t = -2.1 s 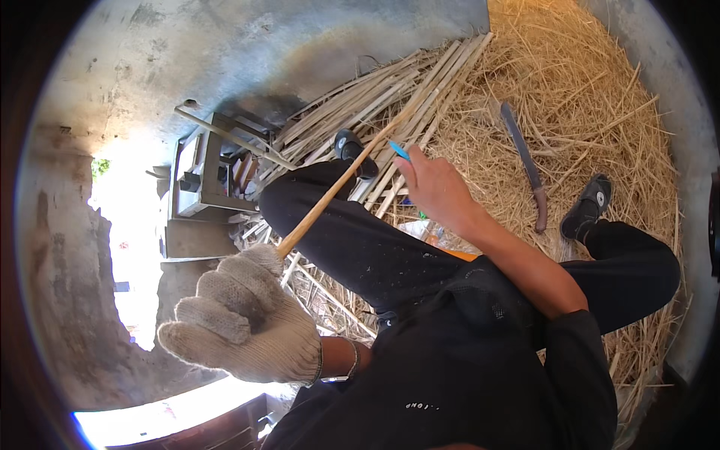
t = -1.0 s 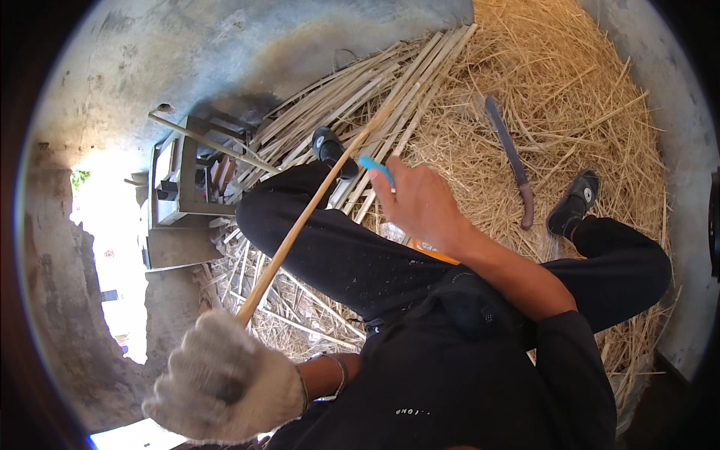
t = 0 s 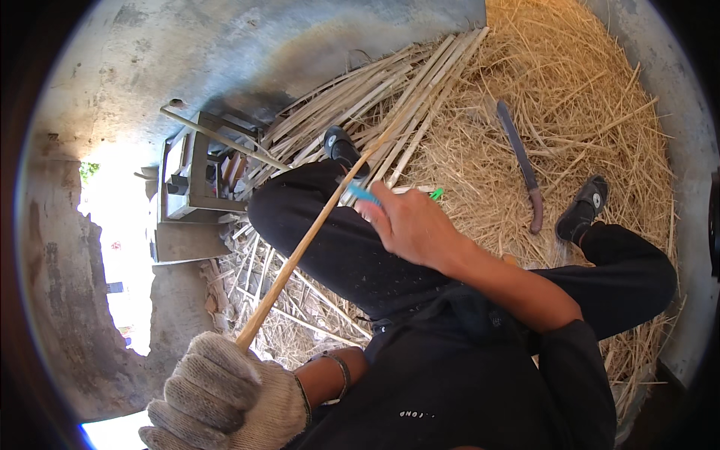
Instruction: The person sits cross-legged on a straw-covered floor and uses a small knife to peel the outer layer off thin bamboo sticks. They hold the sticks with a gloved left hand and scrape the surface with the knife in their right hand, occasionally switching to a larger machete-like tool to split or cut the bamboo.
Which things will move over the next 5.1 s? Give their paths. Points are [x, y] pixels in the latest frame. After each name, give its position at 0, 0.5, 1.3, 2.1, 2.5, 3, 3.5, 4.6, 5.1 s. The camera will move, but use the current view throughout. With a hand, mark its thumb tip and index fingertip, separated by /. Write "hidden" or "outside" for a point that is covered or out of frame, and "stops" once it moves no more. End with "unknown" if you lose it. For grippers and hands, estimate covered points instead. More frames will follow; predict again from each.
thin tan bamboo stick: [328, 208] [330, 213] [332, 206] [328, 190] [310, 190] [295, 206] [173, 198] [127, 239] [435, 173]
small blue utility knife: [362, 195] [361, 195] [362, 198] [365, 171] [380, 162] [352, 182] [355, 168] [483, 97] [476, 188]
left hand: [181, 347]/[141, 395] [181, 345]/[143, 384] [178, 349]/[146, 365] [156, 423]/[159, 376] [139, 373]/[124, 336] [148, 366]/[124, 347] [85, 235]/[67, 215] unknown
right hand: [365, 201]/[385, 201] [363, 206]/[387, 205] [366, 208]/[380, 199] [371, 185]/[381, 184] [375, 174]/[384, 177] [346, 212]/[362, 201] [355, 189]/[365, 188] [474, 132]/[456, 139] [471, 208]/[485, 205]

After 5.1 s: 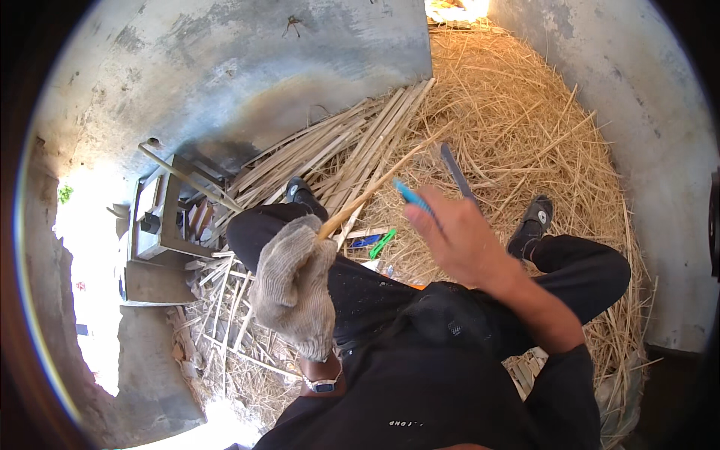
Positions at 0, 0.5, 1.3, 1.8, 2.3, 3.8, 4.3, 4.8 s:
thin tan bamboo stick: [377, 186] [410, 182] [381, 176] [394, 183] [402, 187] [414, 181] [389, 179] [382, 183]
small blue utility knife: [411, 197] [384, 233] [382, 232] [383, 212] [383, 212] [411, 203] [370, 229] [378, 207]
left hand: [335, 244]/[308, 234] [345, 244]/[321, 230] [287, 189]/[308, 216] [321, 217]/[325, 233] [337, 227]/[331, 241] [379, 263]/[344, 242] [309, 227]/[302, 228] [293, 224]/[290, 232]
right hand: [407, 210]/[421, 212] [392, 239]/[407, 237] [384, 246]/[398, 240] [382, 238]/[398, 234] [387, 234]/[400, 230] [418, 214]/[428, 212] [374, 245]/[393, 240] [376, 232]/[394, 228]

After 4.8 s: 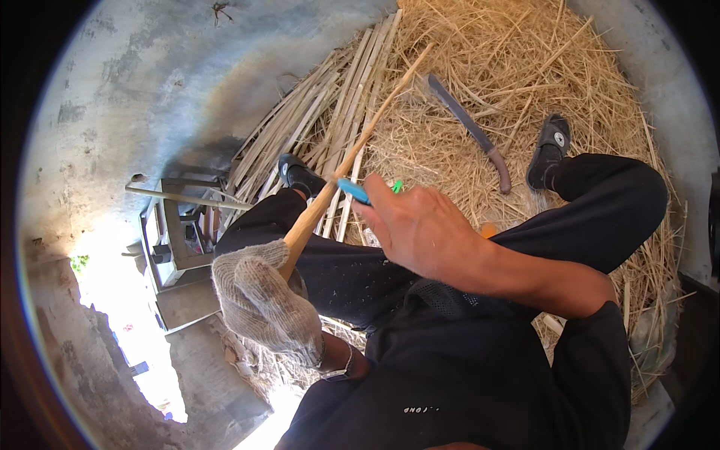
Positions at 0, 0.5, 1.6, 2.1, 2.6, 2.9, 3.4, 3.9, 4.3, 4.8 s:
thin tan bamboo stick: [345, 164] [342, 158] [350, 155] [356, 156] [333, 154] [333, 153] [317, 148] [331, 147] [335, 146] [321, 144]
small blue utility knife: [353, 191] [328, 201] [380, 142] [369, 153] [411, 108] [347, 165] [431, 97] [382, 103] [397, 105] [375, 115]
left hand: [248, 260]/[259, 256] [221, 253]/[248, 241] [222, 241]/[260, 240] [260, 262]/[265, 254] [231, 242]/[254, 241] [220, 243]/[243, 239] [196, 225]/[231, 230] [204, 234]/[236, 240] [211, 250]/[233, 249] [194, 229]/[220, 234]
right hand: [357, 223]/[380, 211] [347, 223]/[365, 210] [386, 155]/[404, 157] [375, 169]/[393, 159] [409, 126]/[423, 126] [354, 179]/[371, 168] [415, 111]/[429, 111] [383, 114]/[398, 117] [397, 119]/[411, 124] [373, 132]/[386, 131]

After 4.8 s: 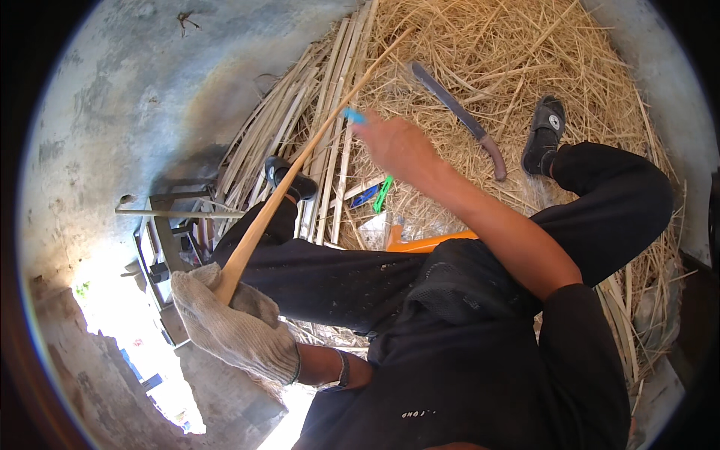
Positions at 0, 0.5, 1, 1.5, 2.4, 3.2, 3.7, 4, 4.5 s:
thin tan bamboo stick: [297, 165] [289, 179] [287, 197] [304, 184] [292, 196] [308, 188] [300, 188] [290, 197] [293, 198]
small blue utility knife: [354, 117] [357, 115] [310, 224] [307, 232] [310, 225] [352, 203] [309, 228] [303, 224] [300, 226]
left hand: [179, 279]/[207, 273] [187, 281]/[214, 274] [210, 279]/[237, 259] [211, 321]/[253, 291] [237, 310]/[227, 282] [231, 299]/[241, 290] [214, 295]/[236, 285] stops
right hand: [354, 136]/[368, 133] [357, 130]/[370, 133] [328, 217]/[341, 209] [312, 250]/[331, 233] [312, 249]/[335, 232] [350, 223]/[369, 210] [314, 250]/[333, 237] [307, 250]/[330, 233] [307, 246]/[330, 229]

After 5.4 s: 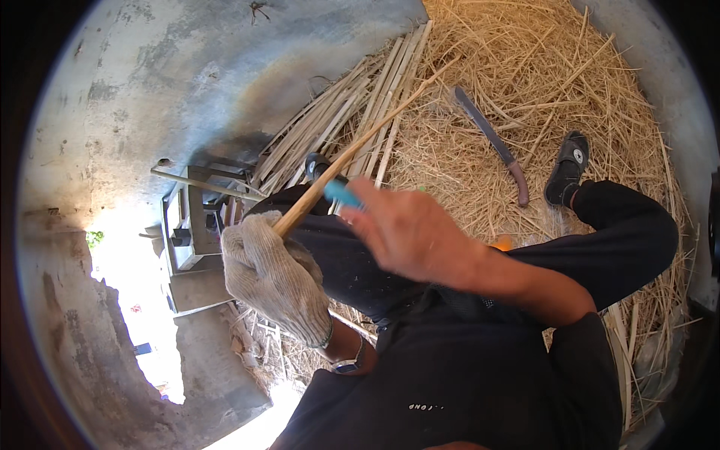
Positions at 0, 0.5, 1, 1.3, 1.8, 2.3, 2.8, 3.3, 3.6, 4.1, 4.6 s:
thin tan bamboo stick: [349, 152] [339, 164] [355, 155] [349, 160] [352, 149] [354, 162] [342, 151] [328, 152] [343, 150] [372, 133] [359, 117]
small blue utility knife: [342, 195] [356, 161] [340, 202] [346, 186] [351, 192] [482, 139] [345, 190] [357, 157] [407, 135] [417, 121] [371, 160]
left hand: [247, 216]/[274, 222] [240, 221]/[261, 221] [269, 217]/[287, 215] [269, 218]/[280, 212] [270, 220]/[285, 211] [254, 211]/[276, 204] [265, 207]/[277, 202] [272, 189]/[271, 189] [297, 160]/[292, 166] [318, 156]/[325, 157] [301, 183]/[257, 154]
right hand: [351, 205]/[371, 196] [372, 180]/[385, 173] [341, 220]/[362, 213] [364, 189]/[379, 186] [346, 214]/[368, 204] [458, 144]/[467, 149] [342, 205]/[366, 198] [358, 168]/[382, 163] [403, 155]/[415, 154] [440, 134]/[456, 134] [367, 175]/[388, 170]

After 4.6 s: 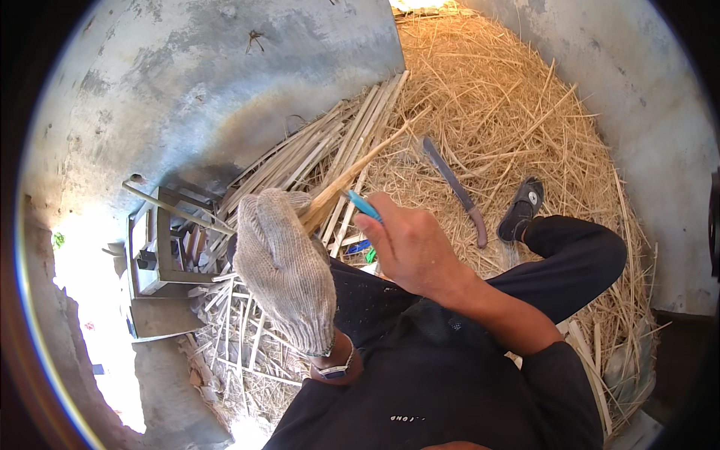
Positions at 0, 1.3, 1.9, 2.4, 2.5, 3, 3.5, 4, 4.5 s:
thin tan bamboo stick: [357, 168] [364, 161] [329, 162] [329, 171] [332, 173] [337, 166] [314, 168] [332, 171] [331, 173]
small blue utility knife: [363, 206] [465, 157] [337, 196] [353, 197] [340, 203] [345, 198] [333, 171] [337, 200] [426, 147]
left hand: [299, 222]/[262, 190] [288, 194]/[265, 179] [257, 198]/[268, 201] [239, 210]/[263, 203] [243, 207]/[264, 201] [239, 205]/[260, 196] [234, 204]/[251, 201] [232, 214]/[261, 211] [226, 216]/[264, 217]
right hand: [361, 219]/[376, 216] [458, 161]/[463, 169] [339, 207]/[355, 196] [348, 212]/[363, 209] [335, 218]/[355, 215] [343, 208]/[361, 206] [351, 178]/[361, 176] [337, 213]/[353, 211] [423, 161]/[428, 163]

